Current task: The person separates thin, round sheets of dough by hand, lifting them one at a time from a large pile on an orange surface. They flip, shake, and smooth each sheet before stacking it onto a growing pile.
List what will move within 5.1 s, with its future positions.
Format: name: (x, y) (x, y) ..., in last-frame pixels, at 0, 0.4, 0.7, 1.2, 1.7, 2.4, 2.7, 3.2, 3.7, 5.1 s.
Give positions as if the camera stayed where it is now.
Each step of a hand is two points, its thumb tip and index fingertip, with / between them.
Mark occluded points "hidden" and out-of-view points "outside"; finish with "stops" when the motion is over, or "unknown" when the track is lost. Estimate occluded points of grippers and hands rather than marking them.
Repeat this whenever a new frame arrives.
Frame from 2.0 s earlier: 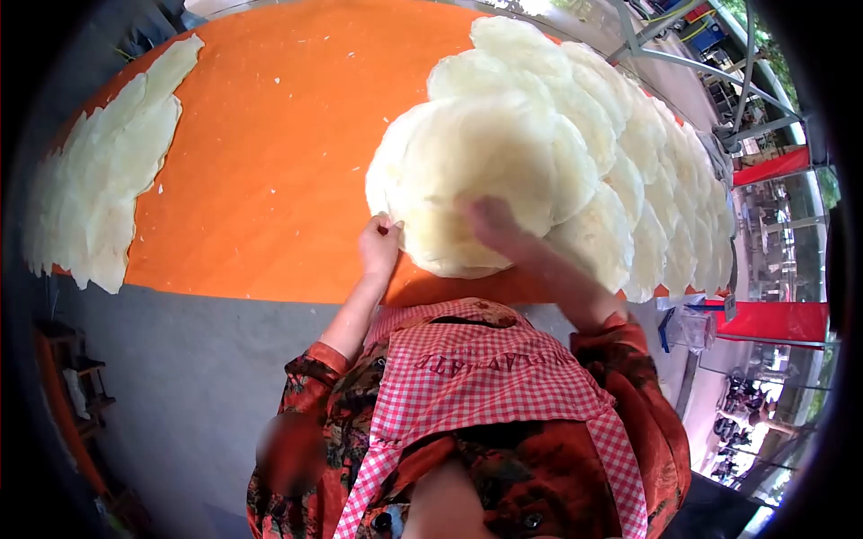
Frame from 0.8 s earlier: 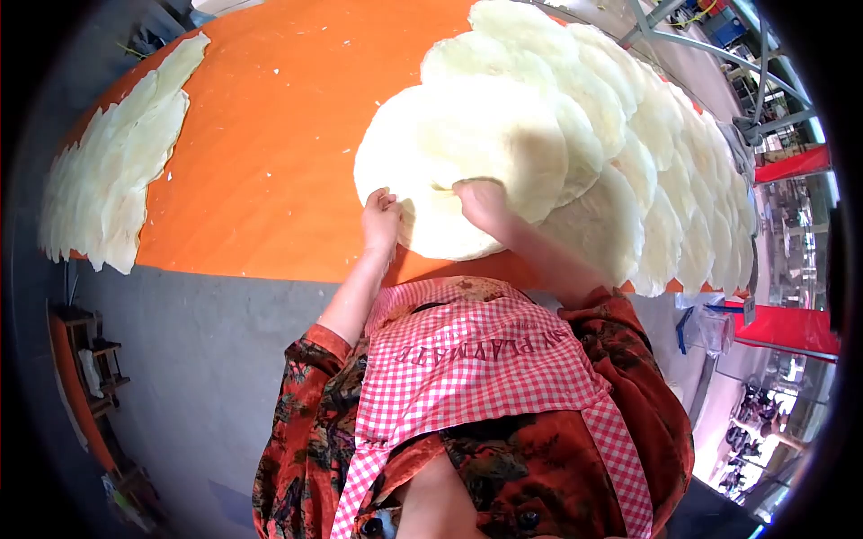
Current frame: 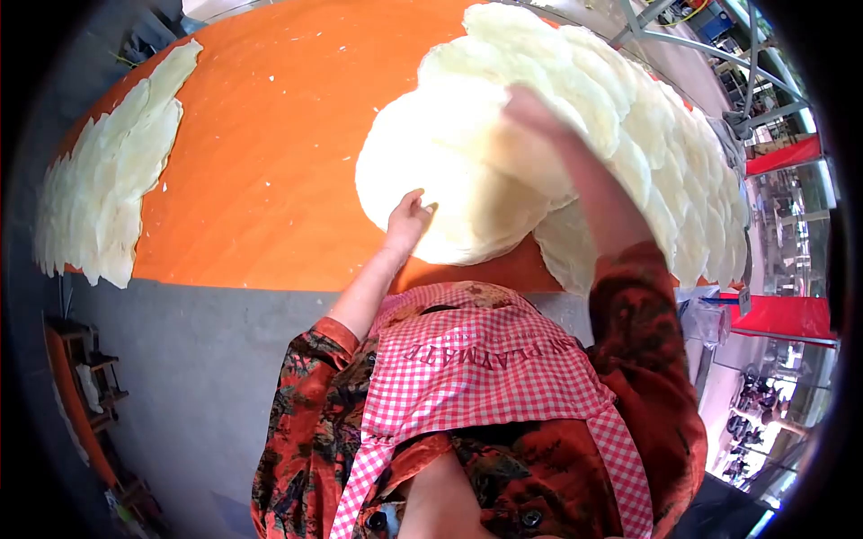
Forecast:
bunch of thin round dough sheets: (496, 128) (535, 46) (485, 111) (464, 151) (460, 154) (463, 158) (459, 157) (496, 94) (484, 141) (482, 98)
left hand: (430, 207)/(421, 193) (427, 207)/(415, 190) (386, 186)/(371, 176) (388, 174)/(387, 176) (389, 179)/(397, 178) (380, 183)/(370, 179) (386, 174)/(384, 178) (365, 195)/(364, 189) (387, 193)/(376, 178) (371, 195)/(365, 189)
right hand: (507, 104)/(504, 99) outside (466, 154)/(461, 154) (444, 191)/(435, 187) (421, 202)/(422, 180) (435, 192)/(430, 189) (417, 188)/(417, 179) (500, 84)/(485, 67) (501, 115)/(491, 108) (510, 91)/(501, 86)

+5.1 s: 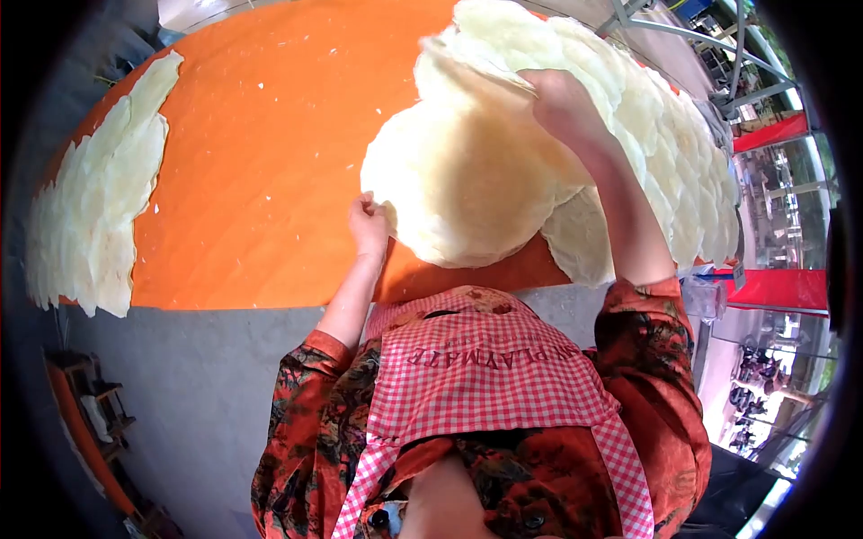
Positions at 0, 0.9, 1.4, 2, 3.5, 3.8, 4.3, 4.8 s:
bunch of thin round dough sheets: (499, 105) (510, 130) (499, 161) (518, 112) (492, 109) (489, 157) stops
left hand: (380, 203)/(372, 197) (427, 204)/(425, 203) (424, 204)/(429, 202) (385, 207)/(379, 202) (400, 210)/(396, 199) (385, 199)/(368, 184) (396, 186)/(392, 186) (402, 193)/(403, 196)
right hand: (528, 99)/(517, 92) (505, 173)/(505, 166) (481, 212)/(475, 206) (541, 108)/(525, 100) (521, 100)/(519, 101) (465, 199)/(460, 199) (476, 201)/(465, 193) (473, 193)/(471, 184)

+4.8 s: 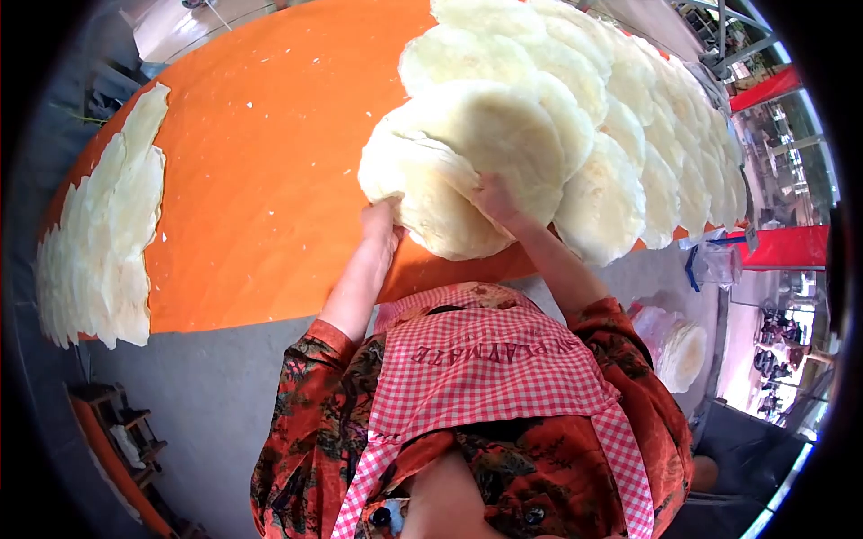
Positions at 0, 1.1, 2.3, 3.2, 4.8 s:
bunch of thin round dough sheets: (483, 148) (481, 150) (489, 108) (474, 158) (486, 106)
left hand: (400, 193)/(401, 196) (404, 204)/(407, 193) (408, 202)/(402, 195) (404, 200)/(403, 193) (409, 212)/(400, 195)
right hand: (470, 183)/(467, 174) (466, 190)/(454, 176) (519, 85)/(509, 66) (433, 219)/(435, 188) (524, 75)/(511, 62)

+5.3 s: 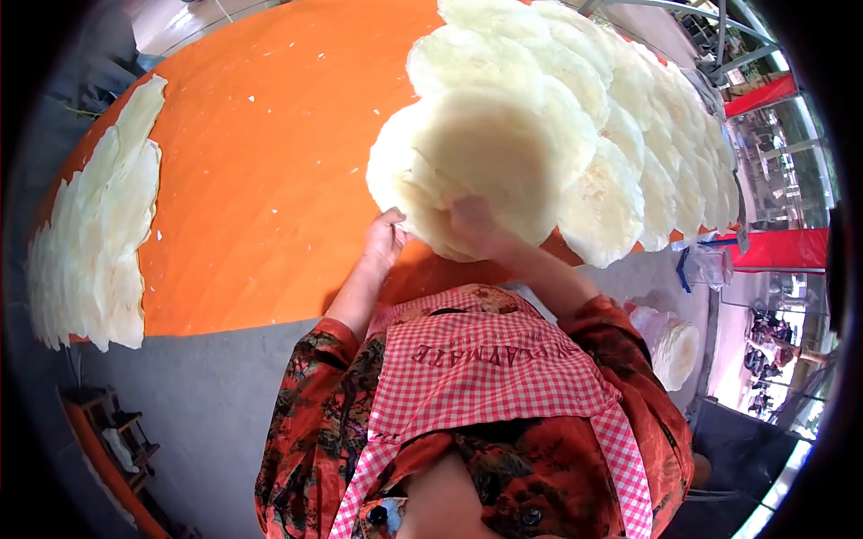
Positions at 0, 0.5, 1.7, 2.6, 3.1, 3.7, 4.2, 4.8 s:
bunch of thin round dough sheets: (488, 162) (483, 166) (487, 163) (488, 153) (422, 165) (426, 184) (416, 186) (410, 186)
left hand: (403, 213)/(407, 201) (412, 217)/(411, 202) (409, 215)/(419, 208) (421, 217)/(418, 206) (323, 220)/(365, 204) (377, 243)/(376, 233) (358, 247)/(361, 239) (367, 234)/(362, 229)
right hand: (452, 205)/(454, 202) (445, 221)/(449, 211) (453, 209)/(457, 205) (472, 159)/(464, 143) (415, 240)/(413, 229) (513, 194)/(523, 187) (496, 188)/(485, 189) (478, 175)/(476, 180)

